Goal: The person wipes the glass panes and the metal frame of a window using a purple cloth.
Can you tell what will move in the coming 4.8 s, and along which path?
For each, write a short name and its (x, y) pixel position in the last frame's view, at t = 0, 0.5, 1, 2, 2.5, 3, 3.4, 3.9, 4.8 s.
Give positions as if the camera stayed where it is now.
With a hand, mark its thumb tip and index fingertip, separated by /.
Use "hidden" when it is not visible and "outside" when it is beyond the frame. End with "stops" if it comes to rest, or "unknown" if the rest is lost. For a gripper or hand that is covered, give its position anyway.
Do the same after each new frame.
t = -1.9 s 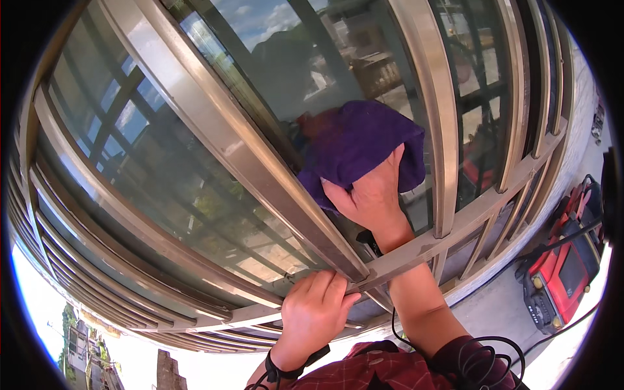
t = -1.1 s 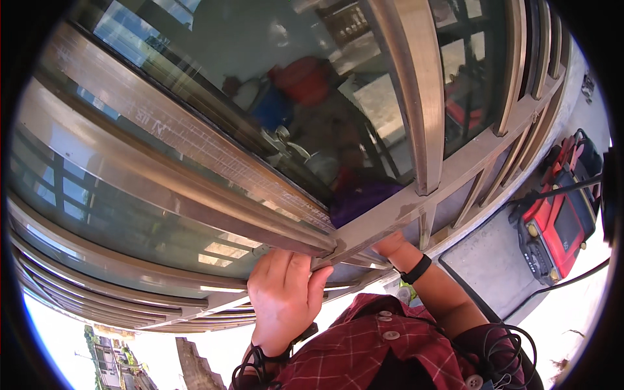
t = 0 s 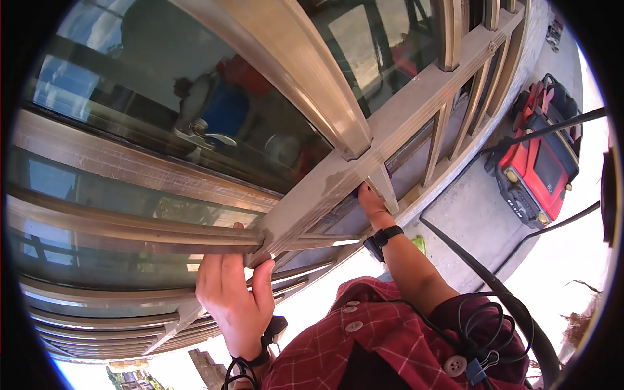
purple cloth: (359, 191) (337, 210) (376, 172) (348, 214) (359, 212) (274, 204) (313, 239) (324, 230) (366, 200)
left hand: (264, 255)/(239, 232) (262, 258)/(231, 233) (262, 262)/(220, 235) (268, 258)/(232, 231) (268, 258)/(231, 233) (258, 264)/(227, 240) (259, 265)/(223, 240) (256, 260)/(227, 236) (287, 273)/(268, 259)
right hand: (361, 178)/(366, 171) (345, 206)/(349, 200) (368, 178)/(373, 180) (341, 225)/(335, 223) (360, 206)/(359, 199) (302, 227)/(292, 213) (299, 233)/(288, 225) (331, 227)/(322, 219) (364, 199)/(358, 189)

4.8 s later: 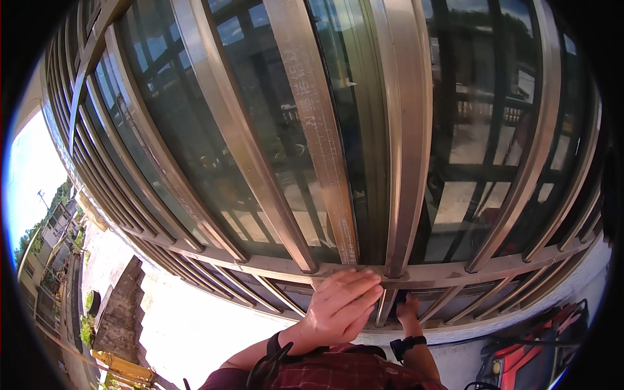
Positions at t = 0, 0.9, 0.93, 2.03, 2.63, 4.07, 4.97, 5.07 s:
purple cloth: (400, 302) (405, 311) (406, 312) (409, 318) (404, 316) (528, 280) (586, 263) (570, 255)
sliding glass window pane with metal frame: (175, 107) (175, 107) (175, 107) (265, 53) (256, 84) (262, 22) (282, 49) (253, 43)
left hand: (368, 301)/(372, 283) (373, 263)/(359, 245) (372, 259)/(358, 244) (381, 261)/(377, 249) (403, 265)/(400, 243) (392, 273)/(390, 243) (403, 266)/(403, 258) (399, 267)/(397, 256)
right hand: (400, 300)/(402, 290) (411, 310)/(411, 299) (412, 312)/(412, 301) (414, 315)/(413, 307) (407, 313)/(405, 304) (532, 274)/(535, 260) unknown

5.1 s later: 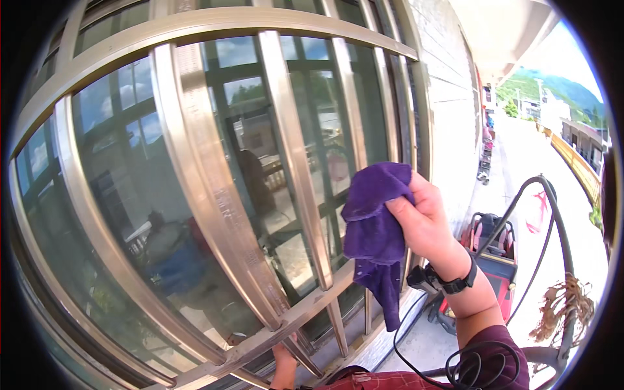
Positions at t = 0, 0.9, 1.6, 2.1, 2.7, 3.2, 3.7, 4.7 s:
purple cloth: (377, 226) (336, 267) (341, 270) (370, 250) (284, 215) (291, 248) (220, 333) (101, 232)
sliding glass window pane with metal frame: (102, 195) (158, 185) (81, 213) (88, 243) stops
left hand: (292, 330)/(284, 324) (287, 339)/(271, 322) (281, 341)/(278, 336) (293, 351)/(298, 346) outside/(249, 372) (195, 343)/(174, 319) (262, 360)/(181, 329) (80, 199)/(76, 180)
right hand: (384, 192)/(373, 177) (330, 296)/(341, 279) (344, 290)/(337, 272) (370, 255)/(366, 228) (293, 233)/(269, 170) (287, 246)/(271, 212) (222, 346)/(200, 313) (246, 281)/(237, 233)

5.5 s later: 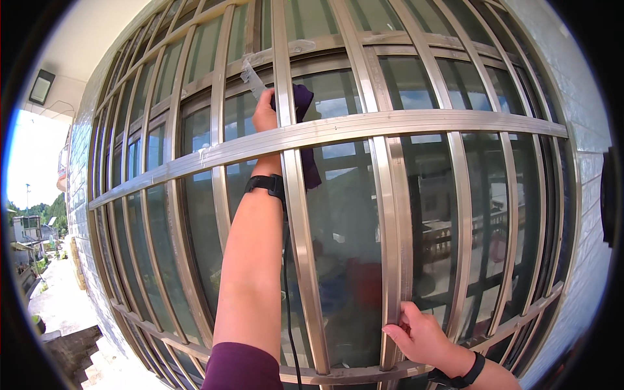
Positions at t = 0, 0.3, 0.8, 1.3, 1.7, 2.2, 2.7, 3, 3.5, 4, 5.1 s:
purple cloth: (299, 112) (316, 81) (347, 103) (351, 158) (360, 235) (355, 220) (338, 107) (297, 94) (237, 95) (271, 82) (296, 162)
left hand: (288, 101)/(276, 90) (316, 78)/(307, 58) (360, 92)/(354, 64) (356, 141)/(364, 119) (352, 239)/(381, 228) (341, 210)/(369, 196) (333, 99)/(338, 77) (284, 92)/(285, 72) (238, 101)/(226, 88) (271, 89)/(265, 73) (287, 162)/(306, 141)
right hand: (383, 330)/(395, 313) (389, 335)/(395, 324) (389, 334)/(389, 325) (387, 332)/(390, 323) (384, 335)/(390, 324) (384, 338)/(391, 327) (390, 341)/(396, 336) (388, 343)/(393, 337) (385, 345)/(386, 338) (391, 347)/(395, 342) (379, 347)/(388, 341)

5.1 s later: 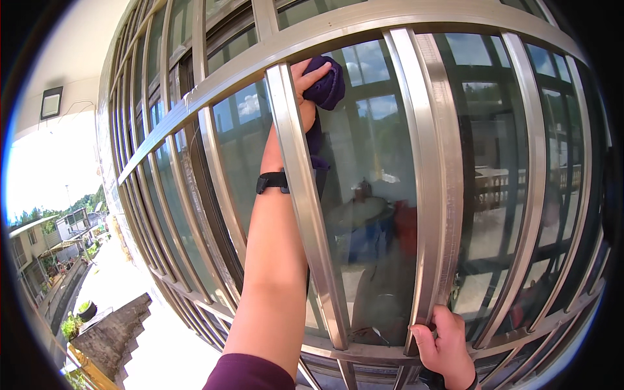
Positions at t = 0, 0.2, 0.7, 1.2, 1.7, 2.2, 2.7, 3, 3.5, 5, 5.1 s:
purple cloth: (324, 90) (344, 127) (367, 223) (337, 221) (265, 312) (344, 308) (378, 338) (324, 348) (214, 236) (221, 51) (218, 53)
left hand: (314, 91)/(331, 64) (332, 126)/(355, 98) (342, 227)/(383, 205) (310, 224)/(333, 194) (258, 289)/(255, 259) (338, 311)/(339, 260) (345, 351)/(365, 296) (329, 374)/(319, 309) (223, 247)/(197, 214) (222, 57)/(209, 45) (218, 59)/(206, 48)
right hand: (412, 325)/(424, 317) (413, 325)/(425, 315) (416, 322)/(423, 310) (422, 319)/(426, 311) (439, 311)/(437, 298) (427, 357)/(444, 333) (373, 369)/(381, 339) (341, 380)/(340, 357) (435, 316)/(476, 267) (437, 304)/(454, 279) (435, 305)/(453, 280)

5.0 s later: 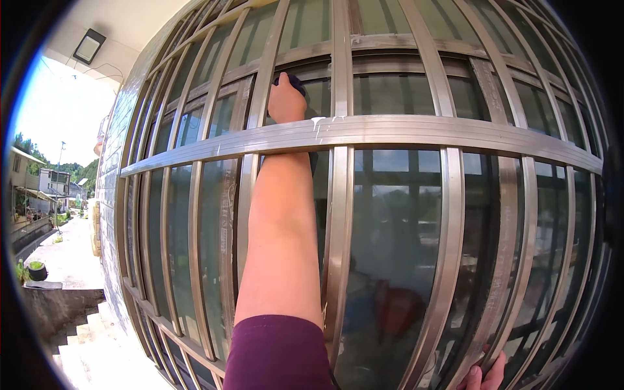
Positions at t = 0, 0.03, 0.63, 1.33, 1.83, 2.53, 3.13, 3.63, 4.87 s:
purple cloth: (294, 85) (291, 86) (273, 99) (261, 188) (256, 274) (281, 164) (320, 148) (283, 262) (342, 152)
left hand: (293, 91)/(285, 72) (289, 91)/(280, 74) (278, 104)/(265, 97) (265, 196)/(244, 174) (257, 277)/(240, 273) (281, 165)/(260, 148) (317, 150)/(308, 131) (304, 278)/(303, 243) (344, 152)/(346, 126)
right hand: (476, 366)/(489, 345) (475, 367)/(488, 346) (467, 376)/(478, 358) (465, 374)/(470, 356) (464, 375)/(464, 360) (464, 375)/(468, 356) (469, 372)/(473, 363) (467, 370)/(470, 353) (470, 374)/(473, 369)

